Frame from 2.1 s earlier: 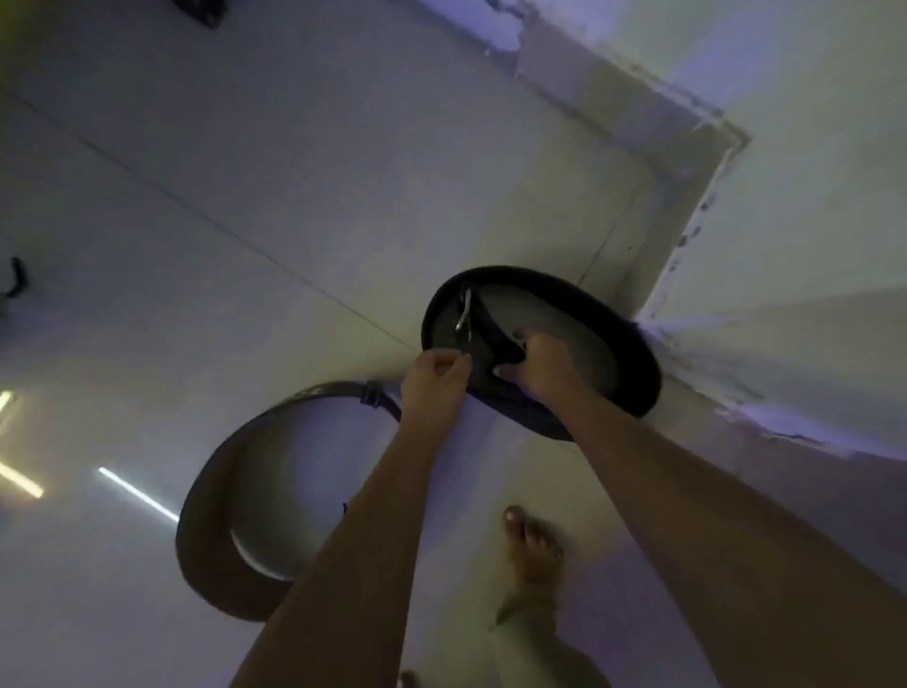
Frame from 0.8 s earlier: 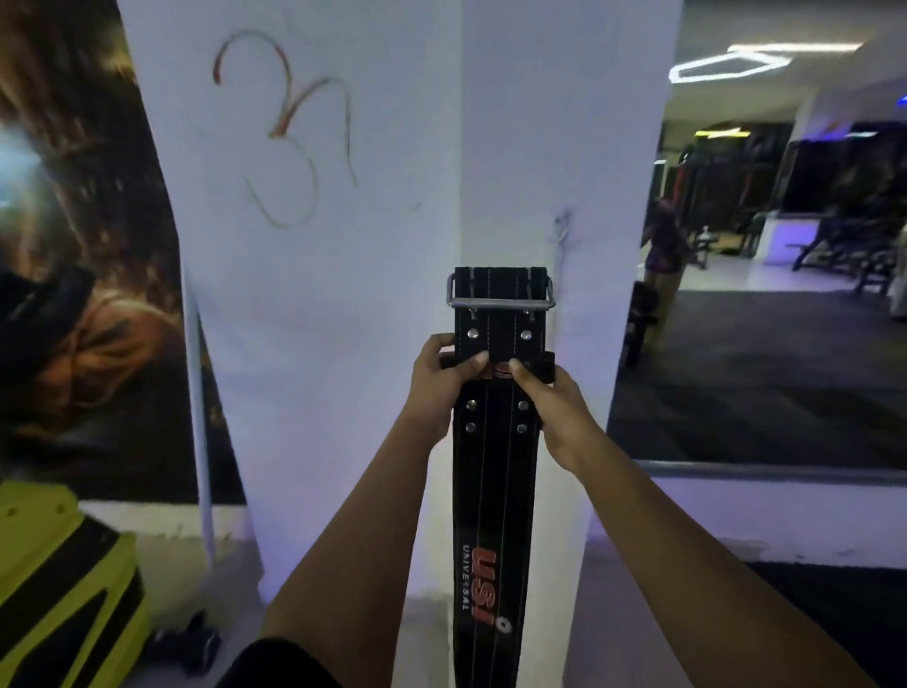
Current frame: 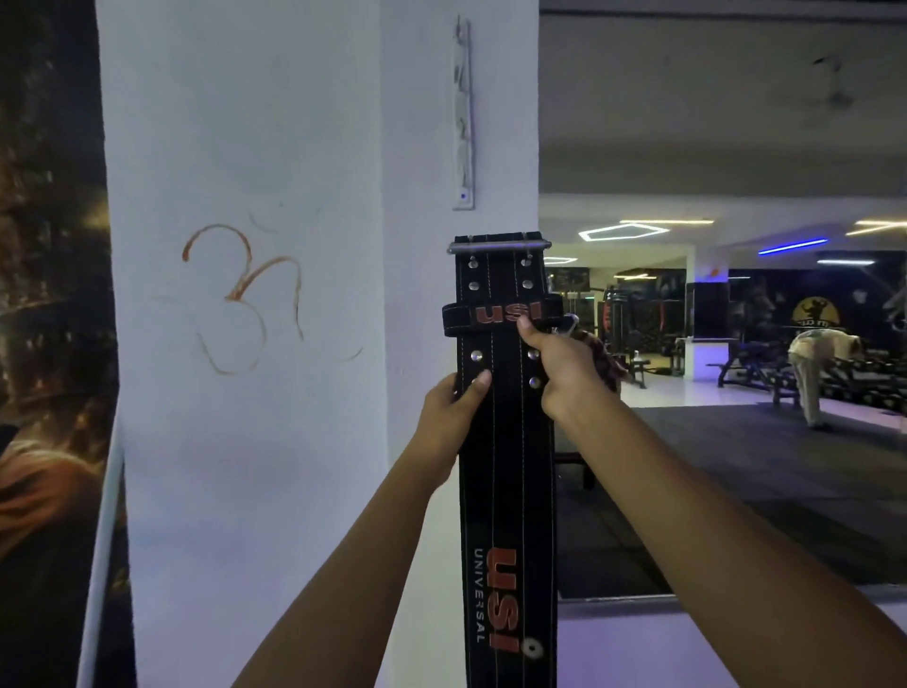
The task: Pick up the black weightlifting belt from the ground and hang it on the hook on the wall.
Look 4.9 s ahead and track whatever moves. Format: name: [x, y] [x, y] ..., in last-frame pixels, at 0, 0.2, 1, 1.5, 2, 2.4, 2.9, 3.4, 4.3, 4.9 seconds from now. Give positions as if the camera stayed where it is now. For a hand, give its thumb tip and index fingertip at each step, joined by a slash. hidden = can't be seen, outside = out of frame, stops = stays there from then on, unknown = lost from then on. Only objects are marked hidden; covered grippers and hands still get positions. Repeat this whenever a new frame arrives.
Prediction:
black USI weightlifting belt: [507, 518] [507, 517] [521, 508] [533, 506] [541, 512] [530, 504] [520, 507] [488, 491] [480, 411] [476, 365]
left hand: [488, 369]/[501, 373] [493, 383]/[501, 384] [515, 508]/[521, 496] [510, 311]/[518, 319] [520, 308]/[517, 311] [504, 288]/[501, 290] [494, 309]/[492, 312] [469, 311]/[472, 314] [448, 266]/[439, 264] [434, 214]/[445, 224]
right hand: [513, 320]/[516, 331] [517, 306]/[524, 321] [539, 296]/[542, 316] [546, 317]/[551, 329] [548, 446]/[544, 421] [534, 491]/[528, 463] [541, 341]/[534, 349] [509, 259]/[538, 217] [495, 219]/[503, 229] [505, 198]/[483, 216]

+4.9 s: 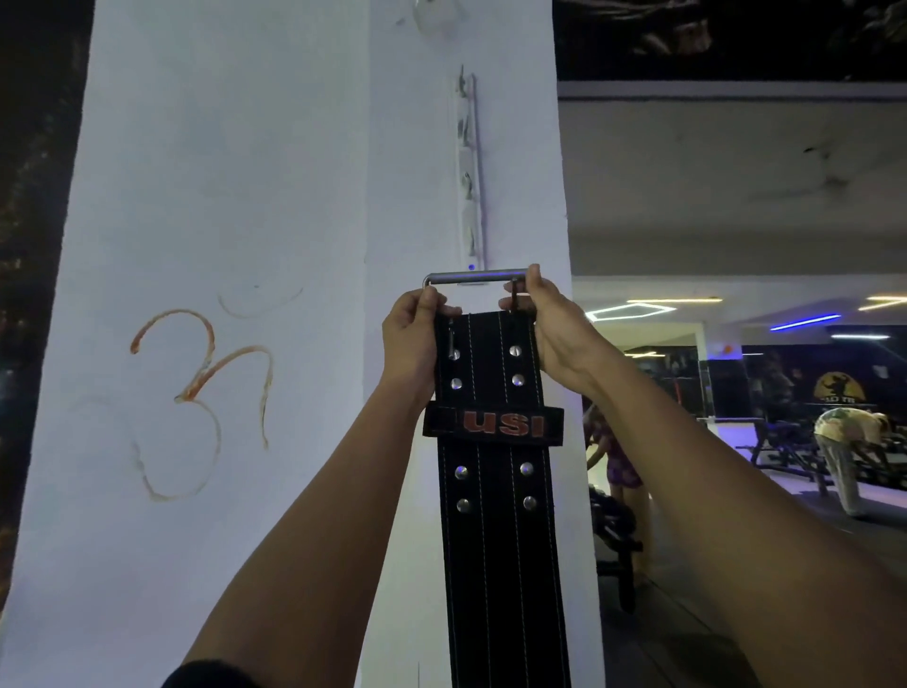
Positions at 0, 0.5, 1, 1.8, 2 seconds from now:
black USI weightlifting belt: [499, 518] [490, 449] [489, 448] [490, 552] [488, 576]
left hand: [431, 289]/[447, 303] [437, 234]/[448, 245] [439, 247]/[449, 257] [446, 410]/[469, 427] [449, 471]/[450, 481]
right hand: [532, 265]/[500, 291] [514, 226]/[505, 233] [508, 240]/[503, 245] [515, 387]/[504, 405] [518, 468]/[519, 467]

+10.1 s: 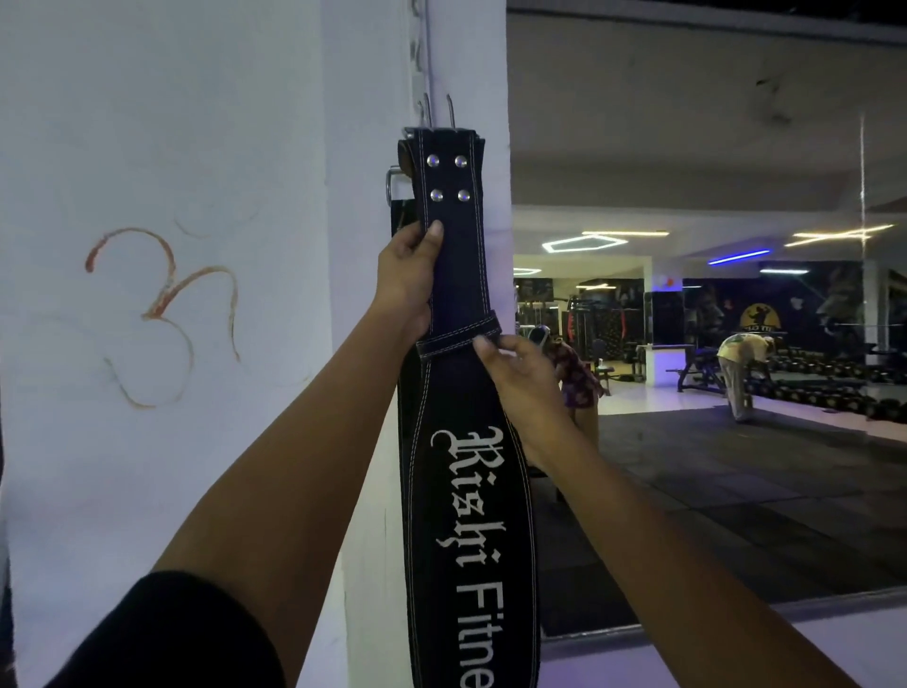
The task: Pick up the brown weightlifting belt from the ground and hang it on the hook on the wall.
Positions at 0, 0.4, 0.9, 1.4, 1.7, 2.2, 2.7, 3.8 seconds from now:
brown Rishi Fitness weightlifting belt: [468, 461] [462, 462] [462, 454] [462, 448] [447, 422] [434, 324] [437, 307] [437, 348]
left hand: [440, 226]/[449, 227] [444, 249]/[454, 249] [440, 263]/[435, 246] [422, 170]/[427, 175] [404, 161]/[413, 169] [399, 95]/[407, 114] [399, 110]/[400, 126] [422, 204]/[404, 188]
right hand: [471, 336]/[472, 342] [465, 248]/[458, 263] [461, 162]/[466, 183] [464, 166]/[473, 161] [459, 149]/[452, 165] [444, 95]/[455, 107] [437, 111]/[447, 117] [437, 211]/[439, 199]

